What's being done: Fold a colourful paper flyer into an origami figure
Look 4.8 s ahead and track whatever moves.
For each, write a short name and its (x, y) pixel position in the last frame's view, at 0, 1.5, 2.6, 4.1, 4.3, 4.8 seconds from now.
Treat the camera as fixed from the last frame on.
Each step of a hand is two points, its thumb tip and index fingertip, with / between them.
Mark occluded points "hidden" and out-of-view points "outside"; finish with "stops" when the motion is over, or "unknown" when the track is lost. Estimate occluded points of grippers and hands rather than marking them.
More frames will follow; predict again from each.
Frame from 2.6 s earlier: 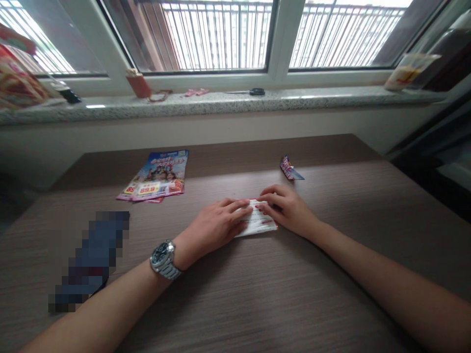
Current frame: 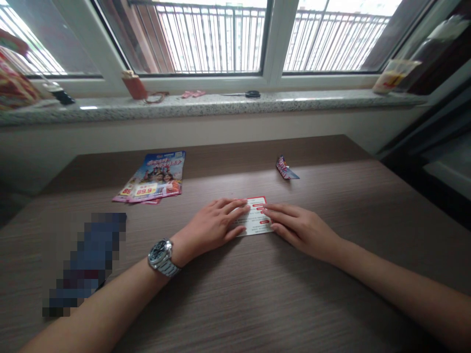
folded white flyer with red print: (249, 217) (250, 205) (250, 204) (240, 207) stops
left hand: (246, 229)/(253, 208) (245, 228)/(254, 213) (224, 234)/(238, 227) (255, 240)/(258, 219) (239, 215)/(243, 203) (252, 227)/(253, 217)
right hand: (275, 226)/(262, 213) (256, 216)/(251, 199) (256, 215)/(249, 199) (255, 213)/(246, 202) (258, 215)/(247, 203) (259, 215)/(248, 203)

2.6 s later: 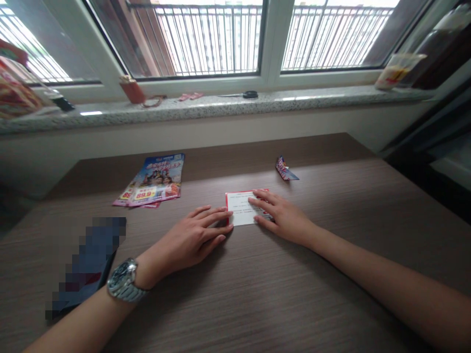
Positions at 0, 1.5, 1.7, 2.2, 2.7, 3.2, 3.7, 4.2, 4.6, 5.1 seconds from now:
folded white flyer with red print: (249, 207) (239, 210) stops
left hand: (223, 237)/(237, 231) (254, 243)/(257, 222) (238, 218)/(242, 205) (251, 230)/(253, 220) (255, 236)/(265, 223) (255, 241)/(263, 224) (255, 242)/(264, 223) (253, 239)/(261, 220) (246, 220)/(252, 206) unknown
right hand: (256, 218)/(248, 201) (254, 216)/(245, 204) (257, 218)/(246, 205) (258, 217)/(247, 206) (260, 207)/(255, 205) (257, 197)/(258, 198) (255, 183)/(256, 185) (254, 193)/(255, 194) stops

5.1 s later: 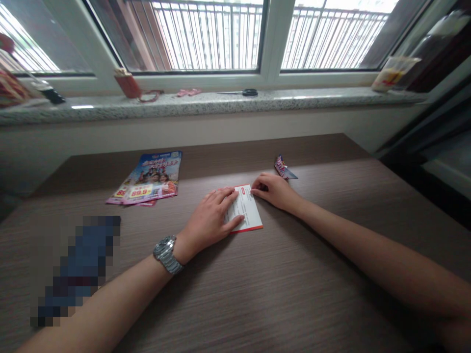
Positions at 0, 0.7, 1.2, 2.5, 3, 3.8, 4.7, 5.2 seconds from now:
right hand: (252, 192)/(254, 192) (253, 197)/(256, 196) (257, 209)/(260, 208) (256, 203)/(258, 204) (252, 184)/(254, 185) (252, 186)/(254, 186) (264, 225)/(266, 224) (264, 230)/(267, 229)

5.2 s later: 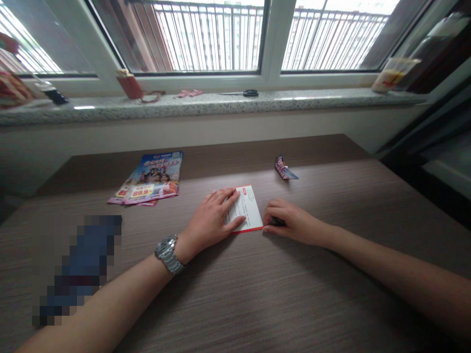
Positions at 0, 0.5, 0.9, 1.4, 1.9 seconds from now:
left hand: (243, 219)/(241, 193) (243, 219)/(242, 194) (243, 216)/(241, 194) (246, 233)/(244, 222) (245, 233)/(244, 221)
right hand: (264, 230)/(268, 229) (259, 219)/(250, 206) (258, 222)/(248, 207) (259, 221)/(248, 206) (259, 231)/(253, 217)

